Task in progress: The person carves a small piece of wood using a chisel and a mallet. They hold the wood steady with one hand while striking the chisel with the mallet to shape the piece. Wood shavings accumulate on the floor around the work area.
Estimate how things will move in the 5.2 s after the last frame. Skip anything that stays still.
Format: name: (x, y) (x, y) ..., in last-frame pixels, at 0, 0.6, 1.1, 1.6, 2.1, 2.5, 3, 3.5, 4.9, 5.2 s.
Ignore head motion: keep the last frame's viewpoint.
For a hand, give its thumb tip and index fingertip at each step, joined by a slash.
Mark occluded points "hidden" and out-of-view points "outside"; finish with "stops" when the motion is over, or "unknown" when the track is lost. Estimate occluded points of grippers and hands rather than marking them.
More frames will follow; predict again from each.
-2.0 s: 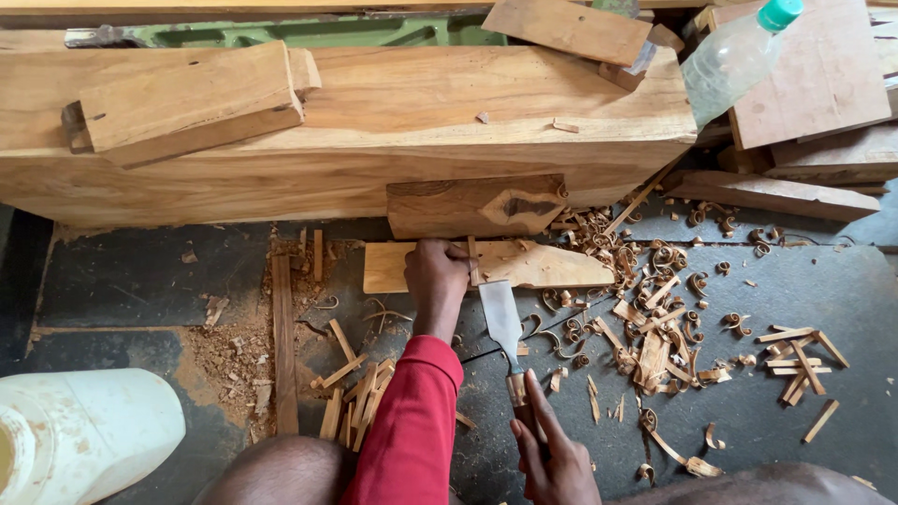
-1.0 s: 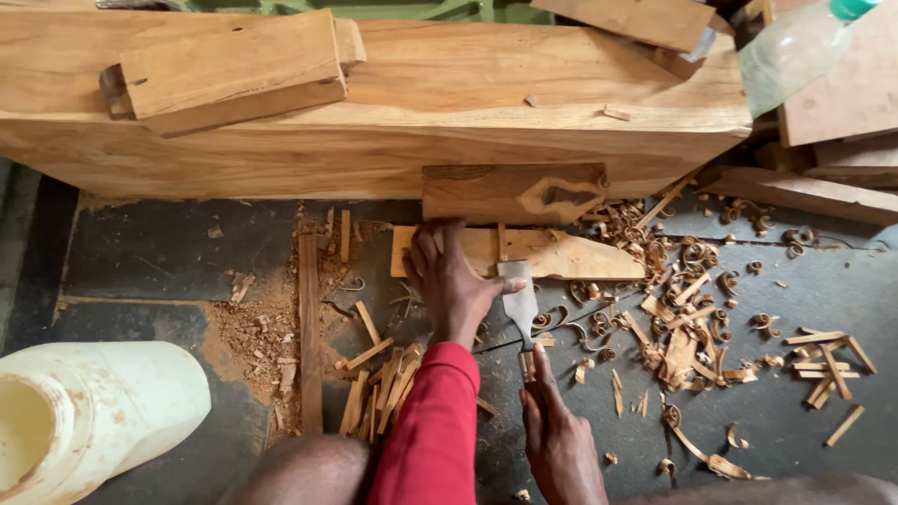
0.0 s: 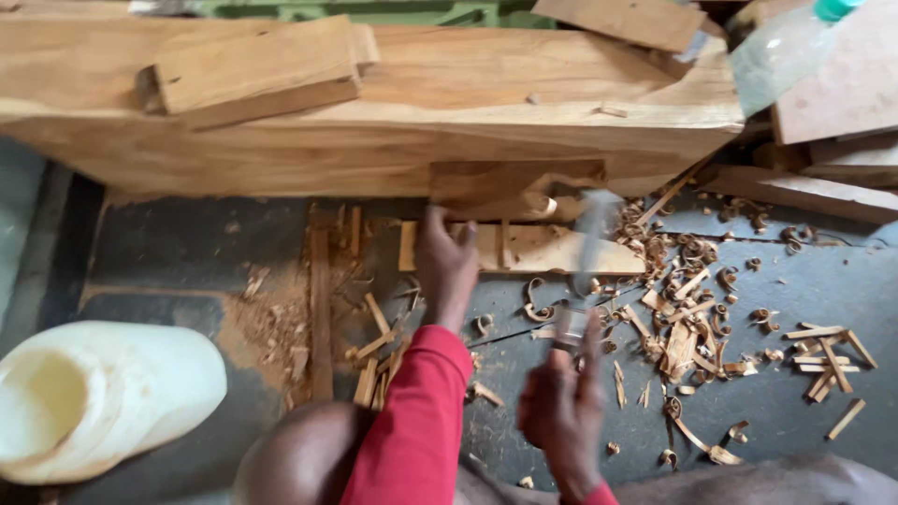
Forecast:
wide chisel with wooden handle: (578, 295) (574, 340) (534, 347) (527, 340) (525, 307) (526, 295) (571, 347) (546, 347) (528, 328) (517, 290)
left hand: (474, 229)/(451, 225) (504, 250)/(498, 245) (512, 247)/(499, 244) (533, 285)/(484, 246) (528, 271)/(489, 251) (516, 242)/(480, 243) (511, 251)/(489, 243) (506, 250)/(497, 246) (521, 279)/(478, 260) (521, 245)/(487, 246)
right hand: (555, 362)/(587, 319) (571, 398)/(593, 355) (540, 405)/(555, 352) (529, 396)/(548, 348) (521, 355)/(540, 308) (524, 337)/(549, 289) (564, 403)/(587, 358) (548, 408)/(564, 361) (522, 380)/(545, 328) (513, 347)/(537, 295)

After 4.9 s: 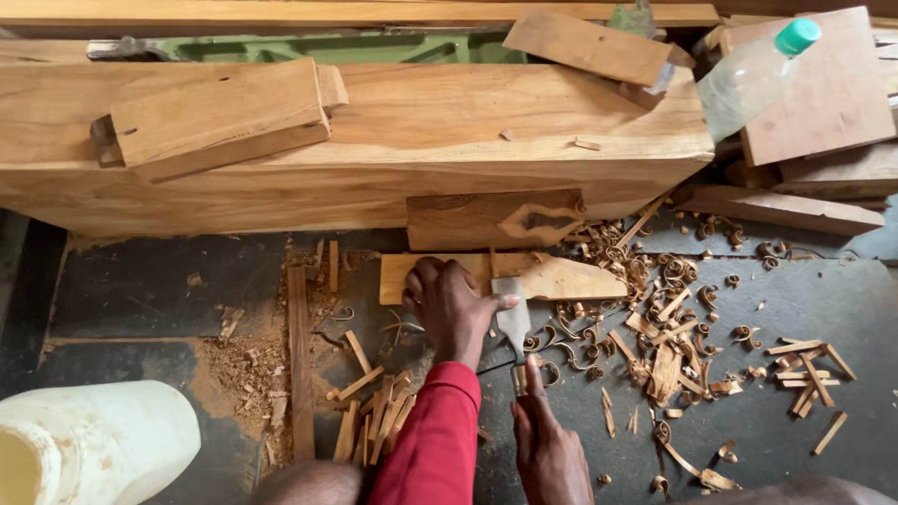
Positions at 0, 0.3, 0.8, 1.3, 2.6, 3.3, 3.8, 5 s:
wide chisel with wooden handle: (519, 352) (506, 315) (568, 344) (521, 368) (620, 353) (518, 363) (539, 360) (522, 368)
left hand: (510, 302)/(465, 284) (508, 265)/(474, 268) (494, 254)/(472, 259) (499, 267)/(476, 266) (470, 277)/(501, 258) (488, 265)/(482, 266) (494, 262)/(478, 265) (508, 262)/(486, 267)
right hand: (515, 407)/(537, 351) (504, 374)/(526, 319) (560, 403)/(589, 357) (525, 433)/(540, 377) (600, 405)/(636, 365) (525, 423)/(538, 374) (542, 423)/(557, 373) (527, 428)/(539, 382)

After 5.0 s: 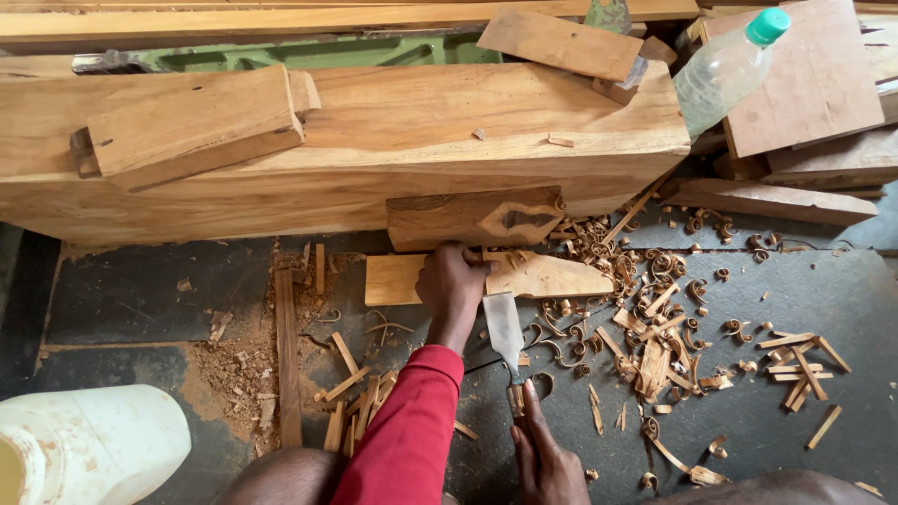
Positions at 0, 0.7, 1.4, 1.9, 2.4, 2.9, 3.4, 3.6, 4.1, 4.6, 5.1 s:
wide chisel with wooden handle: (514, 370) (512, 350) (586, 346) (546, 367) (527, 368) (507, 367) (503, 350) (501, 347) (616, 363) (539, 360) (517, 370)
small wooden peg: (485, 271) (491, 268) (486, 276) (483, 271) (483, 274) (481, 270) (486, 267) (486, 267) (484, 278) (472, 285) (482, 274)
left hand: (497, 264)/(475, 269) (505, 304)/(422, 252) (481, 272)/(457, 269) (476, 265)/(475, 263) (486, 265)/(473, 263) (484, 266)/(467, 268) (496, 305)/(460, 285) (496, 295)/(464, 284) (455, 275)/(478, 250) (480, 281)/(471, 287) (489, 275)/(463, 277)
right hand: (519, 431)/(531, 384) (510, 407)/(529, 354) (562, 407)/(601, 364) (545, 422)/(569, 380) (529, 429)/(547, 380) (509, 429)/(528, 376) (502, 400)/(523, 350) (497, 396)/(521, 346) (584, 406)/(620, 369) (537, 415)/(559, 366) (521, 427)/(536, 372)

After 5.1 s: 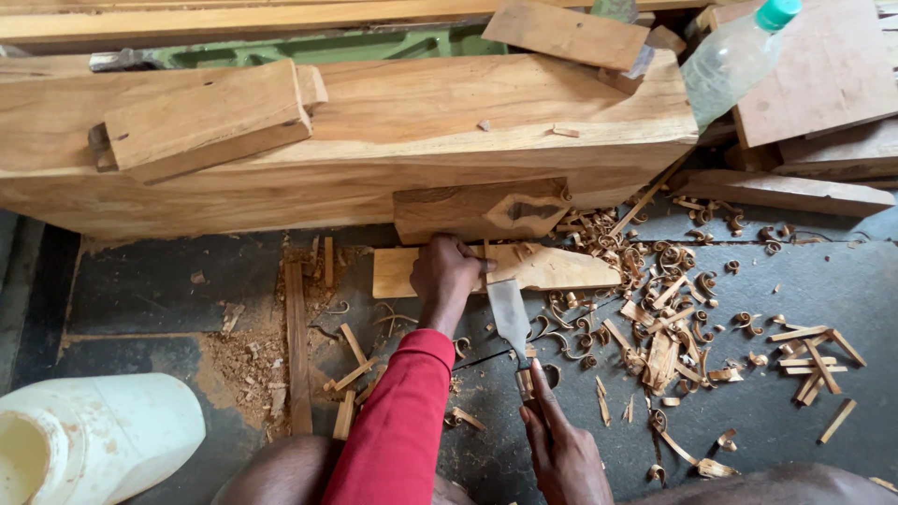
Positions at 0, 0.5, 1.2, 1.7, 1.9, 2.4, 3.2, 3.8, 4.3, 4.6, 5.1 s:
wide chisel with wooden handle: (521, 356) (516, 358) (497, 307) (526, 339) (538, 346) (541, 356) (541, 356) (541, 356) (541, 356) (541, 356) (537, 347)
small wooden peg: (487, 262) (491, 264) (493, 271) (494, 275) (495, 277) (557, 353) (761, 368) stops
small orange-brown wooden stick: hidden hidden hidden hidden hidden hidden (396, 375) (477, 365) hidden hidden hidden
left hand: (494, 264)/(469, 265) (512, 323)/(458, 267) (500, 265)/(466, 264) (470, 262)/(456, 250) (493, 292)/(488, 291) (556, 438)/(574, 382) (403, 336)/(404, 334) (475, 325)/(480, 318) (351, 314)/(342, 316) (361, 321)/(350, 319) (448, 268)/(446, 265)
right hand: (524, 413)/(540, 359) (511, 409)/(533, 355) (491, 349)/(513, 305) (532, 390)/(553, 342) (539, 398)/(557, 349) (648, 386)/(639, 362) (686, 384)/(684, 359) (676, 384)/(671, 358) (672, 388)/(669, 367) (612, 415)/(606, 392) (535, 415)/(560, 388)

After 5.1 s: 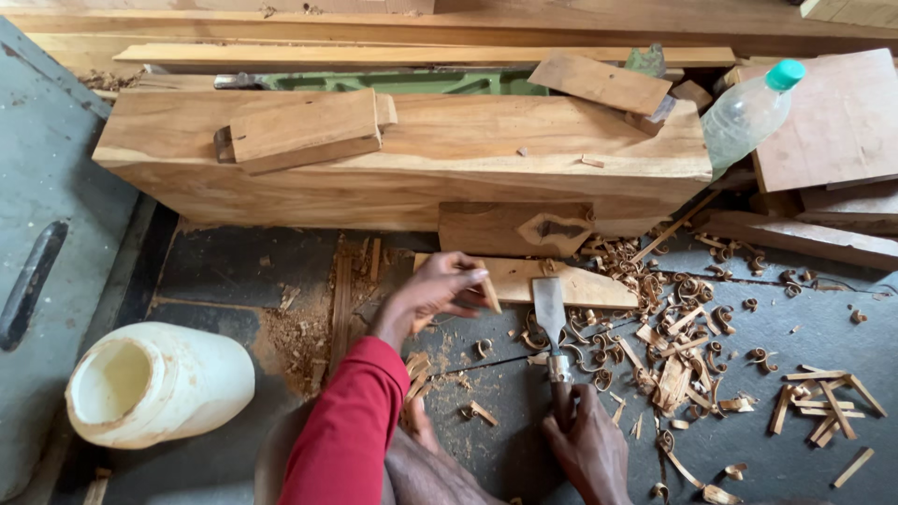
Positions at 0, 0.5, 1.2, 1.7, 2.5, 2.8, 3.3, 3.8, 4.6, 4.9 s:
wide chisel with wooden handle: (556, 352) (557, 348) (556, 346) (555, 345) (556, 346) (560, 346) (561, 347) (571, 338) (540, 350) (533, 354)
small wooden peg: (488, 290) (527, 283) (534, 289) (526, 291) (528, 287) (506, 279) (527, 287) (520, 278) stops
left hand: (482, 271)/(481, 271) (524, 281)/(532, 265) (529, 286)/(541, 261) (525, 270)/(533, 264) (521, 256)/(540, 253) (512, 292)/(514, 273) (509, 262)/(507, 254) (518, 280)/(514, 280) (523, 276)/(514, 269) (521, 276)/(512, 266)
right hand: (551, 419)/(577, 399) (549, 418)/(577, 393) (548, 416)/(575, 391) (549, 415)/(576, 390) (550, 415)/(575, 392) (552, 412)/(576, 388) (556, 419)/(580, 393) (562, 409)/(586, 387) (533, 413)/(559, 367) (530, 412)/(555, 366)

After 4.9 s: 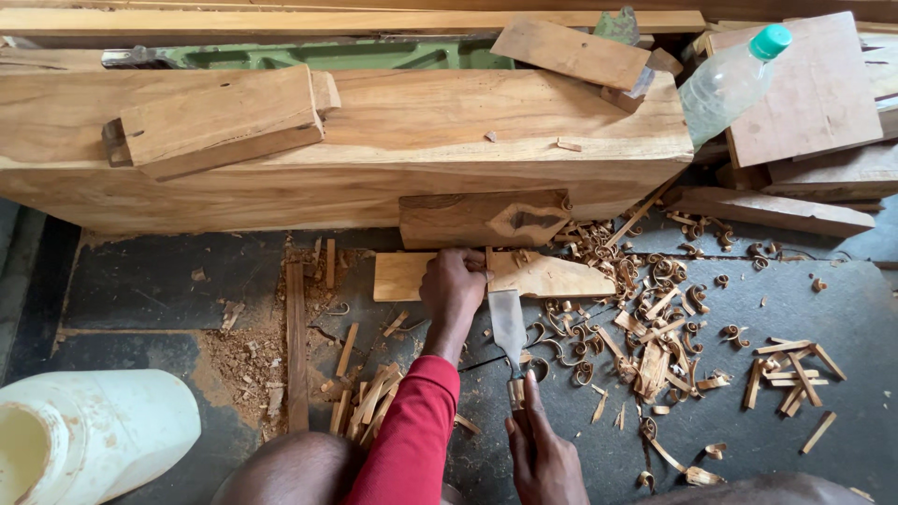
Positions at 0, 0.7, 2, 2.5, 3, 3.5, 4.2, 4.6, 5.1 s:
wide chisel with wooden handle: (515, 368) (514, 367) (495, 305) (557, 366) (514, 367) (508, 356) (493, 312) (572, 341) (540, 367)
left hand: (490, 273)/(480, 262) (491, 270)/(480, 256) (494, 254)/(426, 244) (494, 263)/(421, 248) (499, 268)/(427, 243) (511, 308)/(434, 249) (502, 255)/(432, 236) (473, 268)/(453, 254) (499, 273)/(486, 265)
right hand: (511, 423)/(534, 370) (512, 425)/(534, 368) (491, 353)/(512, 306) (547, 420)/(569, 370) (513, 413)/(527, 360) (506, 400)/(516, 349) (487, 342)/(498, 302) (560, 385)/(583, 340) (533, 411)/(549, 365)

